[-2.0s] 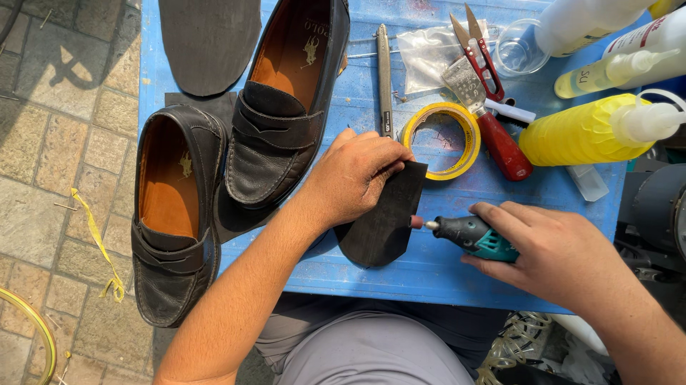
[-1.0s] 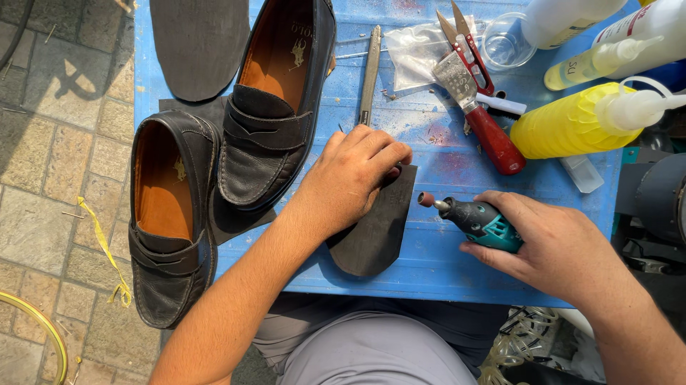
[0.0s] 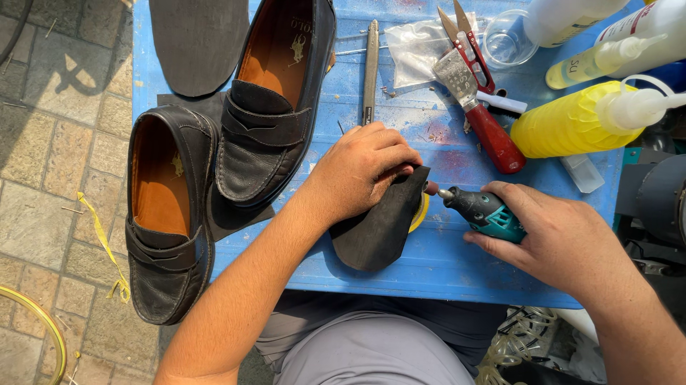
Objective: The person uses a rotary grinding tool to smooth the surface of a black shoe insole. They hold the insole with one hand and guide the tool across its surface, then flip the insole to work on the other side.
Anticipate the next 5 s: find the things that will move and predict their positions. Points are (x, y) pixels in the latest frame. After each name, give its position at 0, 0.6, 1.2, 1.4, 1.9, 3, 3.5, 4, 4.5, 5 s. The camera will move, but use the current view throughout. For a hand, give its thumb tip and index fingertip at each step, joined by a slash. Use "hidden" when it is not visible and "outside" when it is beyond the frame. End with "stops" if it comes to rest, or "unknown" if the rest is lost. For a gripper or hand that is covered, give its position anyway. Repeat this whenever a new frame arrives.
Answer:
black insole piece: (383, 222) (403, 221) (396, 224) (389, 224) (380, 225) (380, 220) (393, 246) (385, 199) (378, 197) (377, 194)
teal and black rotary tool: (495, 216) (519, 222) (500, 219) (493, 214) (479, 226) (532, 247) (501, 246) (497, 233) (511, 221) (473, 260)
left hand: (411, 174)/(415, 164) (432, 167)/(430, 167) (419, 167)/(420, 162) (410, 164)/(413, 162) (403, 166)/(402, 162) (394, 168)/(402, 161) (416, 182)/(410, 164) (369, 191)/(375, 176) (368, 184)/(368, 172) (362, 179)/(365, 175)
right hand: (468, 243)/(488, 190) (491, 247)/(514, 199) (476, 242)/(499, 194) (467, 239)/(488, 187) (461, 245)/(474, 198) (498, 283)/(506, 224) (485, 278)/(446, 215) (474, 259)/(453, 196) (478, 246)/(502, 194) (451, 282)/(457, 229)

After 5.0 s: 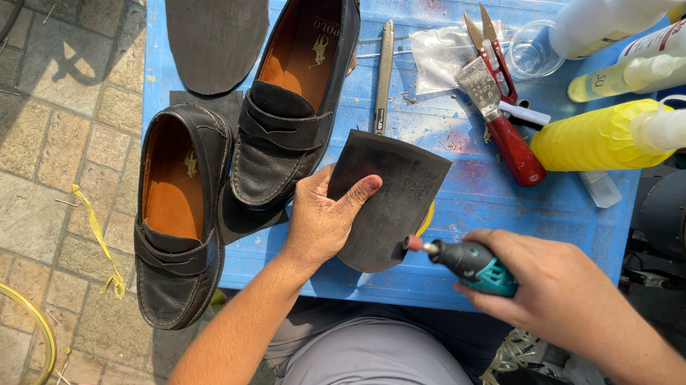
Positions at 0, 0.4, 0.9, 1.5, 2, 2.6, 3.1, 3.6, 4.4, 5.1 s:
teal and black rotary tool: (485, 271) (476, 264) (477, 258) (483, 256) (481, 272) (483, 249) (492, 249) (510, 230) (498, 229) (486, 244)
left hand: (376, 185)/(377, 180) (371, 182)/(374, 174) (369, 180)/(375, 172) (368, 179)/(372, 175) (369, 181)/(372, 180) (374, 188)/(381, 178) (383, 190)/(377, 177) (393, 191)/(359, 153) (388, 189)/(353, 159) (386, 187)/(351, 160)
right hand: (462, 292)/(469, 239) (456, 287)/(461, 237) (458, 280)/(461, 227) (457, 280)/(467, 228) (461, 289)/(463, 234) (464, 265)/(465, 214) (471, 270)/(477, 222) (487, 254)/(507, 201) (476, 254)/(494, 201) (472, 264)/(476, 206)

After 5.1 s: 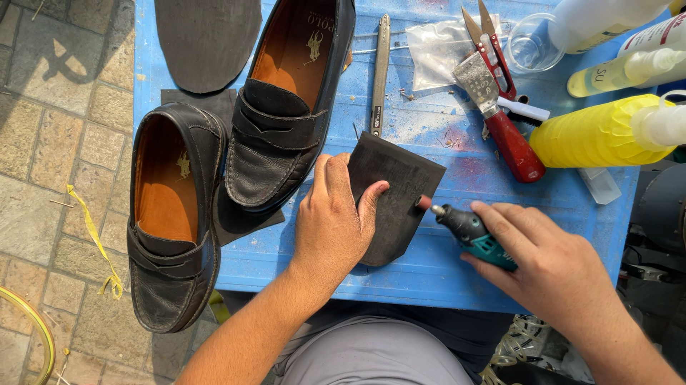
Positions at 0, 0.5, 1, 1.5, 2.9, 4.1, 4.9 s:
black insole piece: (393, 198) (393, 198) (392, 198) (390, 197) (390, 196) (398, 165) (399, 164)
teal and black rotary tool: (485, 242) (488, 240) (488, 236) (481, 258) (479, 253) (504, 233) (479, 240)
left hand: (383, 185)/(348, 159) (383, 185)/(347, 158) (383, 182)/(348, 156) (382, 181)/(346, 156) (380, 179)/(346, 157) (388, 138)/(361, 126) (385, 135)/(361, 122)
right hand: (471, 261)/(474, 204) (474, 256)/(480, 196) (471, 256)/(477, 198) (470, 278)/(464, 216) (471, 274)/(457, 214) (484, 254)/(489, 194) (468, 261)/(463, 203)

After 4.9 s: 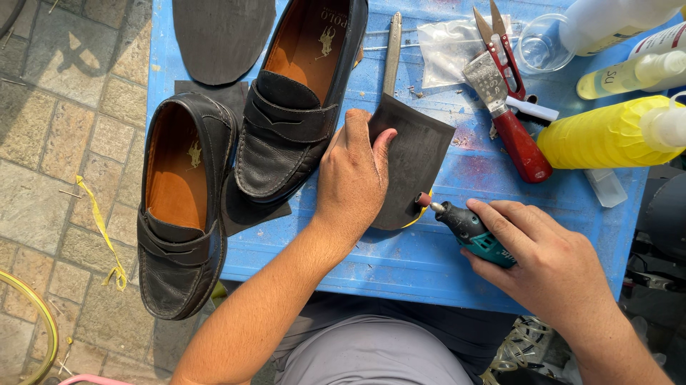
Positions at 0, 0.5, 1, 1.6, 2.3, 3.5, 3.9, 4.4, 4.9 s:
teal and black rotary tool: (483, 240) (475, 255) (481, 247) (486, 241) (477, 253) (483, 245) (507, 244) (501, 241) (490, 244)
yellow tape roll: (420, 205) (420, 205) (420, 205) (420, 205) (420, 205) (420, 205) (414, 208) (397, 217) (396, 218)
left hand: (393, 133)/(370, 120) (391, 133)/(369, 120) (391, 134)/(368, 120) (392, 134)/(372, 123) (392, 133)/(371, 122) (390, 134)/(370, 122) (396, 138)/(372, 130) (405, 119)/(381, 112) (404, 122)/(382, 116)
right hand: (472, 261)/(469, 203) (470, 273)/(457, 214) (471, 270)/(464, 210) (479, 265)/(471, 204) (472, 273)/(458, 212) (477, 265)/(465, 203) (495, 267)/(491, 202) (493, 263)/(485, 203) (481, 266)/(472, 204)

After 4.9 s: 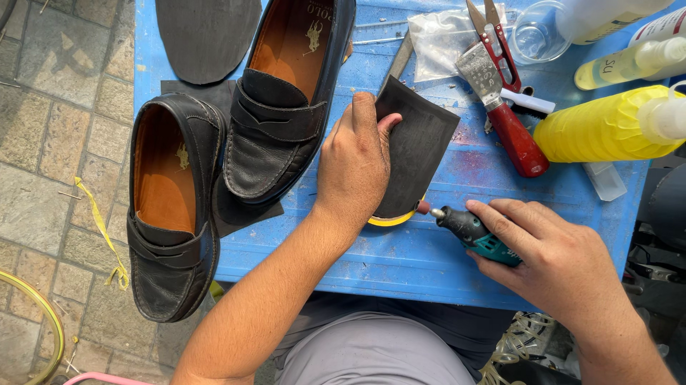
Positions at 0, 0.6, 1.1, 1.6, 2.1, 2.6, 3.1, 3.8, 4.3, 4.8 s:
black insole piece: (409, 149) (409, 149) (384, 191) (378, 210) (378, 210) (377, 210) (376, 209) stops
teal and black rotary tool: (488, 240) (486, 241) (517, 231) (493, 224) (490, 222) (490, 222) (487, 230) (499, 219) (492, 219) (494, 225)
yellow tape roll: (392, 214) (392, 214) (414, 198) (403, 162) stops
left hand: (397, 117)/(375, 111) (396, 116)/(374, 110) (374, 157)/(348, 144) (378, 178)/(338, 156) (377, 178)/(339, 160) (376, 179)/(340, 162) (373, 179)/(337, 156) (417, 312)/(386, 259) (423, 339)/(409, 296) (417, 305)/(413, 261)
right hand: (479, 261)/(469, 199) (478, 263)/(469, 203) (493, 254)/(503, 188) (478, 248)/(480, 183) (476, 247)/(475, 187) (481, 245)/(477, 183) (477, 253)/(470, 193) (469, 240)/(485, 173) (460, 235)/(475, 187) (463, 251)/(477, 192)

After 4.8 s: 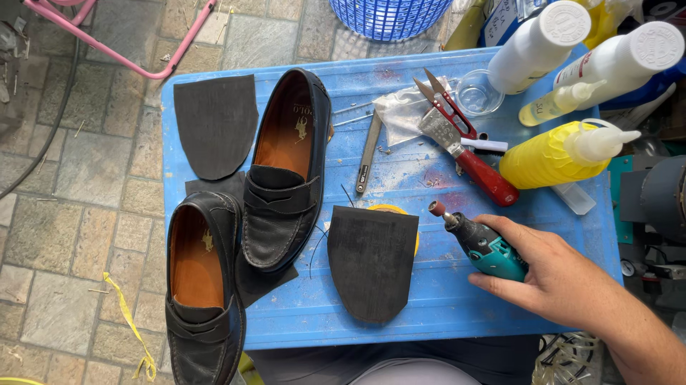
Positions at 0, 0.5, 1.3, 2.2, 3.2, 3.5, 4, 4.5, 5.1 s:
black insole piece: (372, 262) (377, 263) (397, 240) (393, 231) stops
teal and black rotary tool: (493, 253) (499, 247) (499, 239) (490, 228) (486, 245) (491, 235) (490, 238) (480, 264) (487, 249)
left hand: (432, 343)/(415, 300) (374, 246)/(348, 204) (392, 212)/(364, 171) (380, 188)/(373, 173) stops
right hand: (470, 284)/(471, 226) (477, 276)/(480, 220) (474, 265)/(476, 209) (470, 255)/(479, 199) (471, 267)/(468, 209) (483, 260)/(483, 203) (484, 264)/(478, 206) (475, 284)/(463, 224) (487, 275)/(473, 216)

